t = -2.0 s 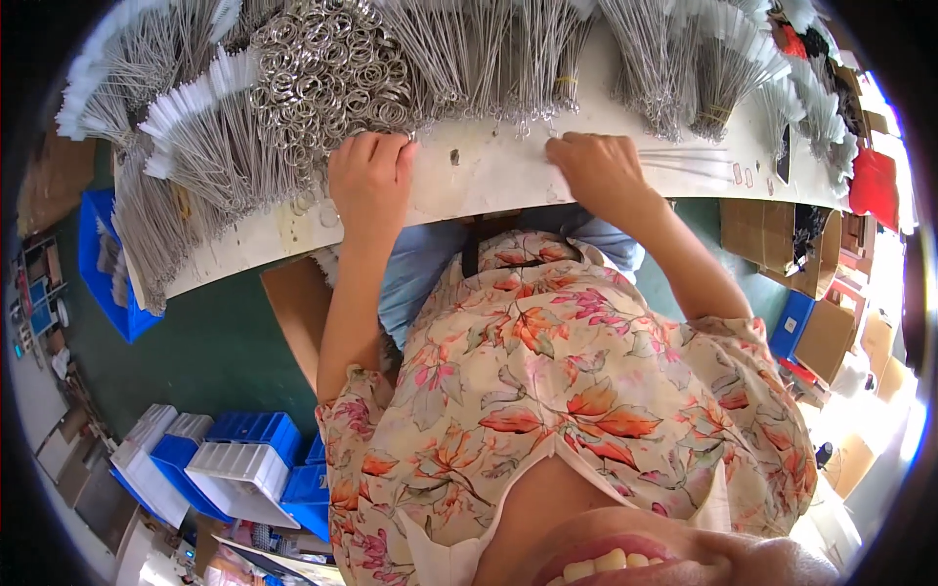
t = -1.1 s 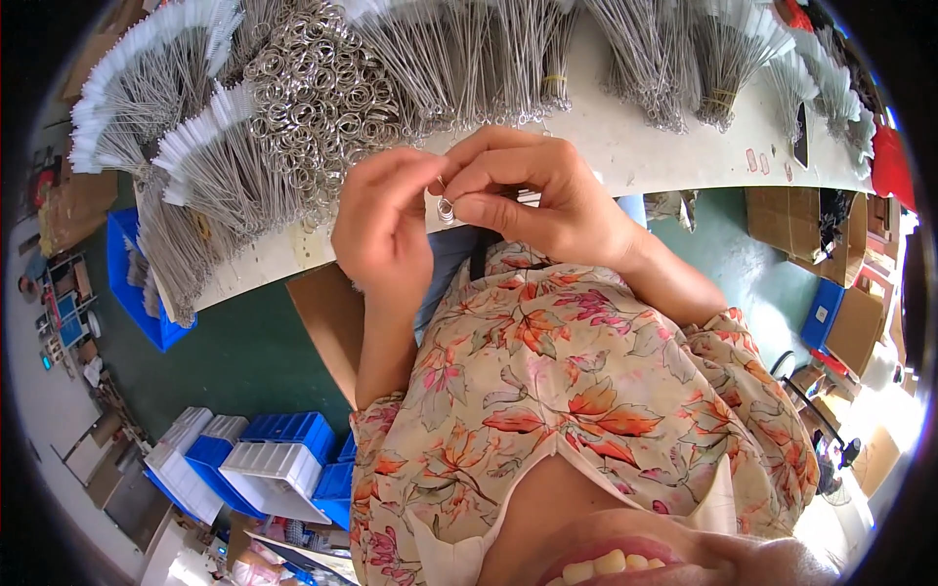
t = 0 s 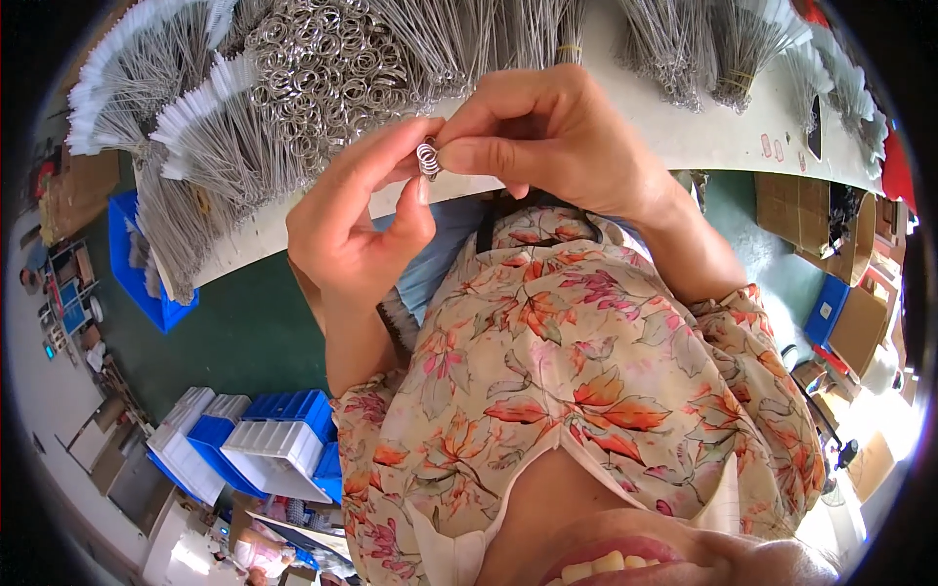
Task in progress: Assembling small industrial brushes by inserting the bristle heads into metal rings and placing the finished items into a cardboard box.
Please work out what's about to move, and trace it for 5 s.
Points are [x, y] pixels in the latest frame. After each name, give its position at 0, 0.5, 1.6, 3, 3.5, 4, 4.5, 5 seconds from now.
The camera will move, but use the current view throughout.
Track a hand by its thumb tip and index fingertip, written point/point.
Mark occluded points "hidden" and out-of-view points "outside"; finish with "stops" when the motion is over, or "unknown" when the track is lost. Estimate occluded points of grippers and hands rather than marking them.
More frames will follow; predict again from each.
metal ring: [427, 155] [428, 161] [518, 160] [513, 153] stops
bunch of white-bristled wire brushes: [443, 161] [440, 166] [603, 142] [635, 136] stops
left hand: [415, 173]/[410, 122] [422, 173]/[409, 124] [160, 204]/[153, 207] [206, 122]/[203, 126] [195, 47]/[198, 34] [241, 140]/[258, 128] [391, 60]/[417, 69] [430, 89]/[449, 92]
right hand: [454, 152]/[445, 152] [457, 157]/[446, 149] [536, 153]/[535, 147] outside outside [800, 61]/[801, 62] [787, 60]/[791, 62] unknown

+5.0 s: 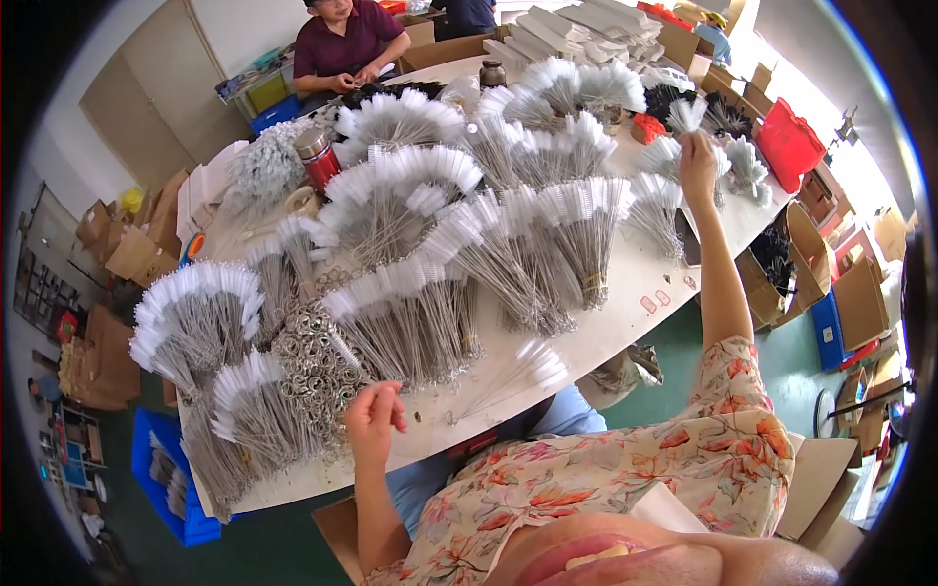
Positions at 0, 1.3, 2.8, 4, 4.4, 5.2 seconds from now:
metal ring: [450, 418] hidden [390, 460] [372, 464] [338, 503] [290, 579]
bunch of white-bristled wire brushes: [510, 381] [510, 381] [400, 461] [390, 474] [348, 502] [319, 580]
left hand: [387, 389]/[399, 387] [470, 441]/[440, 363] [388, 463]/[387, 446] [374, 461]/[364, 445] [337, 496]/[339, 489] [289, 580]/[293, 572]
right hand: [686, 134]/[685, 134] [442, 415]/[444, 419] [420, 457]/[420, 459] [393, 458]/[390, 456] [354, 489]/[355, 489] [318, 565]/[313, 561]

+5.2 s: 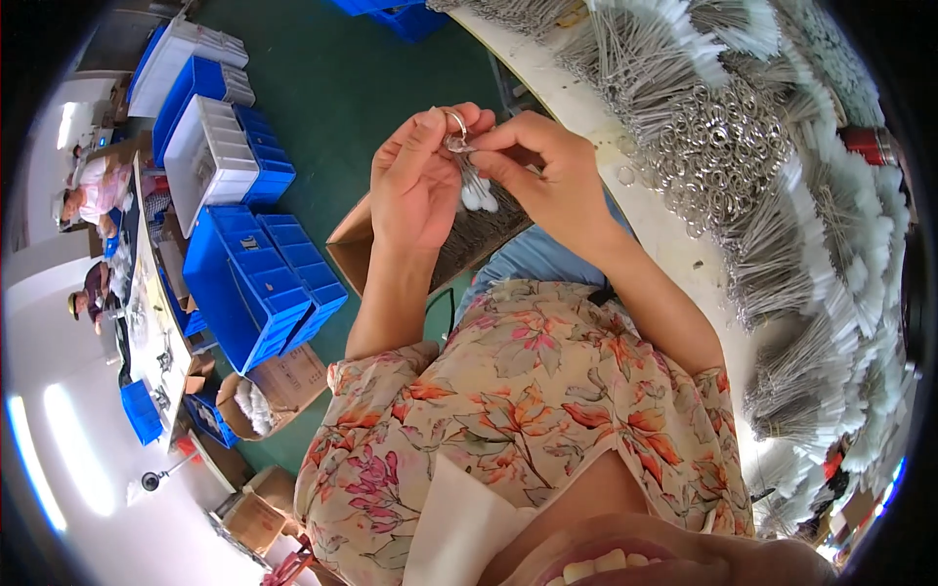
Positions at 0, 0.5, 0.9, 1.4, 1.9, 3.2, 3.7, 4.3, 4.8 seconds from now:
metal ring: [454, 126] [458, 137] [483, 193] [499, 230] hidden hidden hidden hidden hidden
bunch of white-bristled wire brushes: [471, 176] [439, 163] [476, 176] [445, 195] [330, 231] hidden hidden hidden hidden
left hand: [430, 117]/[453, 122] [439, 132]/[459, 131] [467, 189]/[501, 196] [457, 190]/[462, 188] [348, 222]/[344, 218] outside outside [722, 32]/[714, 22] [737, 11]/[731, 8]
right hand: [480, 159]/[483, 149] [459, 154]/[464, 137] [482, 170]/[489, 169] [507, 238]/[512, 236] [512, 219]/[511, 217] [774, 301]/[773, 280] [857, 202]/[851, 209] unknown

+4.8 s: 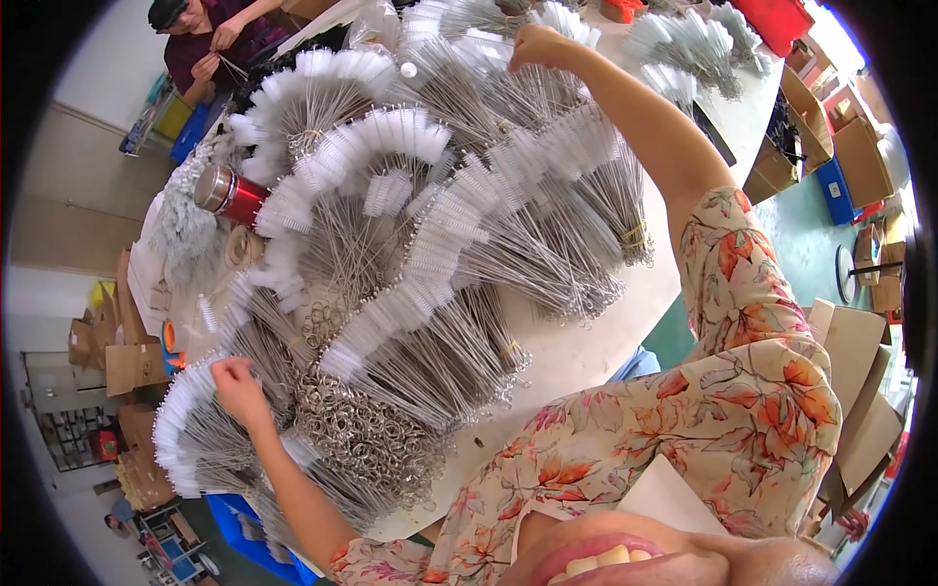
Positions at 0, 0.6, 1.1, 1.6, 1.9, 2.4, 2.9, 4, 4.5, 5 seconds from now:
bunch of white-bristled wire brushes: hidden [430, 50] outside [362, 466] [489, 454] [500, 436] [605, 311] [495, 465] [441, 479] [436, 490]
metal ring: hidden hidden hidden hidden hidden hidden [395, 419] [439, 465] [429, 478] [423, 476]
left hand: [237, 359]/[237, 361] [275, 482]/[282, 470] [322, 484]/[332, 471] [396, 437]/[390, 438] [460, 437]/[450, 446] [497, 473]/[473, 461] [397, 438]/[389, 435] [425, 495]/[422, 489] [431, 514]/[404, 512] [420, 512]/[401, 504]
right hand: [513, 68]/[521, 62] [449, 74]/[456, 64] [413, 11]/[422, 6] [406, 511]/[372, 497] [418, 397]/[411, 416] [493, 466]/[497, 463] [539, 376]/[540, 371] [464, 512]/[454, 511] [447, 508]/[437, 503] [442, 505]/[439, 498]

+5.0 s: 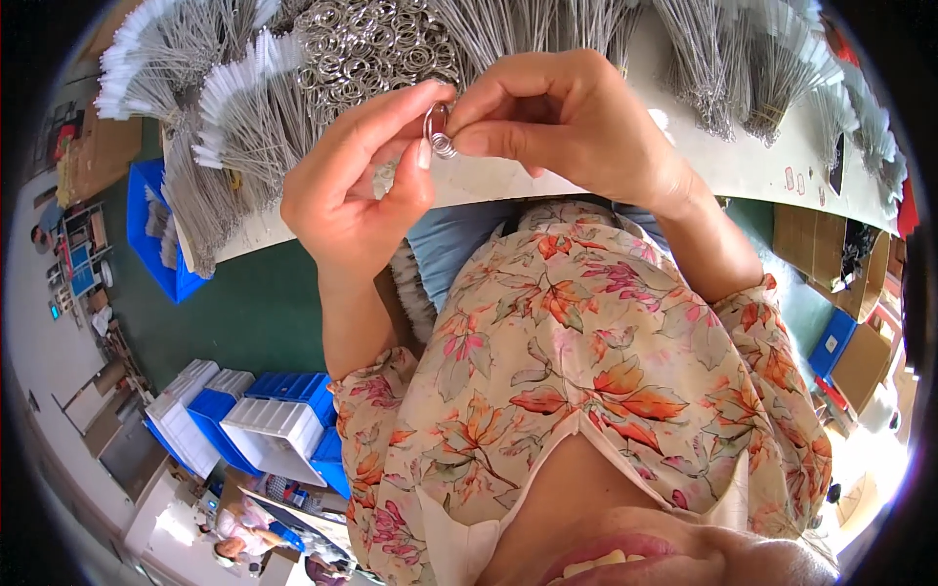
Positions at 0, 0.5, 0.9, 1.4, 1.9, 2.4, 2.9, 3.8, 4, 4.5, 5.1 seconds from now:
bunch of white-bristled wire brushes: [451, 144] [613, 145] [613, 145] [613, 145] [613, 145] [613, 145] [613, 145] [613, 145] [613, 145] [613, 145] [627, 148]
metal ring: [437, 126] [525, 156] [525, 156] [525, 156] [525, 156] [525, 156] [525, 156] hidden hidden hidden [505, 149]
bunch of thin wire brushes: hidden hidden outside outside outside [852, 87] hidden [596, 117] [512, 101] [743, 180] hidden
left hand: [423, 136]/[424, 84] [269, 104]/[258, 111] [228, 75]/[228, 77] [197, 180]/[193, 188] [183, 185]/[182, 191] [125, 197]/[124, 186] [207, 104]/[231, 90] [578, 113]/[572, 69] [580, 175]/outside [570, 161]/[548, 131] [489, 142]/[494, 132]
right hand: [470, 141]/[465, 137] [543, 98]/[544, 89] outside unknown

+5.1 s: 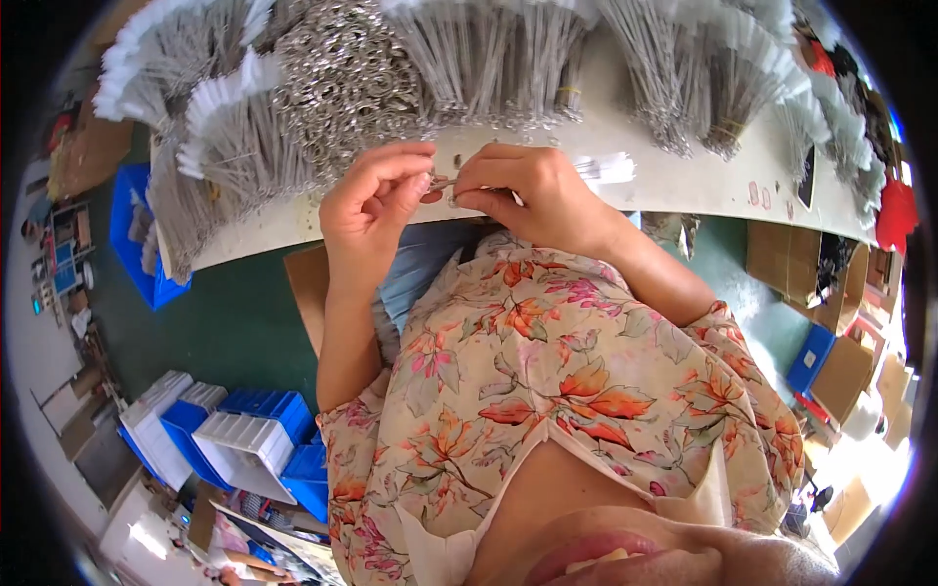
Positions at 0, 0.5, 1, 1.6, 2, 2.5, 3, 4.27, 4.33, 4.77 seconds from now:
bunch of white-bristled wire brushes: [564, 171] [424, 192] [399, 174] [371, 183] [352, 226] [268, 331] [367, 322] hidden hidden hidden
metal ring: [435, 183] [408, 186] [386, 172] [353, 176] [314, 220] [216, 308] hidden hidden hidden hidden
left hand: [423, 177]/[426, 167] [399, 202]/[405, 168] [368, 179]/[351, 134] [323, 172]/[332, 160] [278, 218]/[291, 192] [199, 341]/[203, 323] [376, 277]/[376, 280] [288, 533]/[291, 532] [322, 504]/[327, 499] [417, 387]/[425, 387]
right hand: [476, 199]/[470, 190] [449, 204]/[445, 213] [399, 162]/[393, 166] [387, 180]/[374, 173] [335, 221]/[324, 216] [305, 277]/[297, 269] [370, 239]/[368, 234] [353, 310]/[350, 304] [352, 321]/[350, 315] [356, 309]/[350, 306]

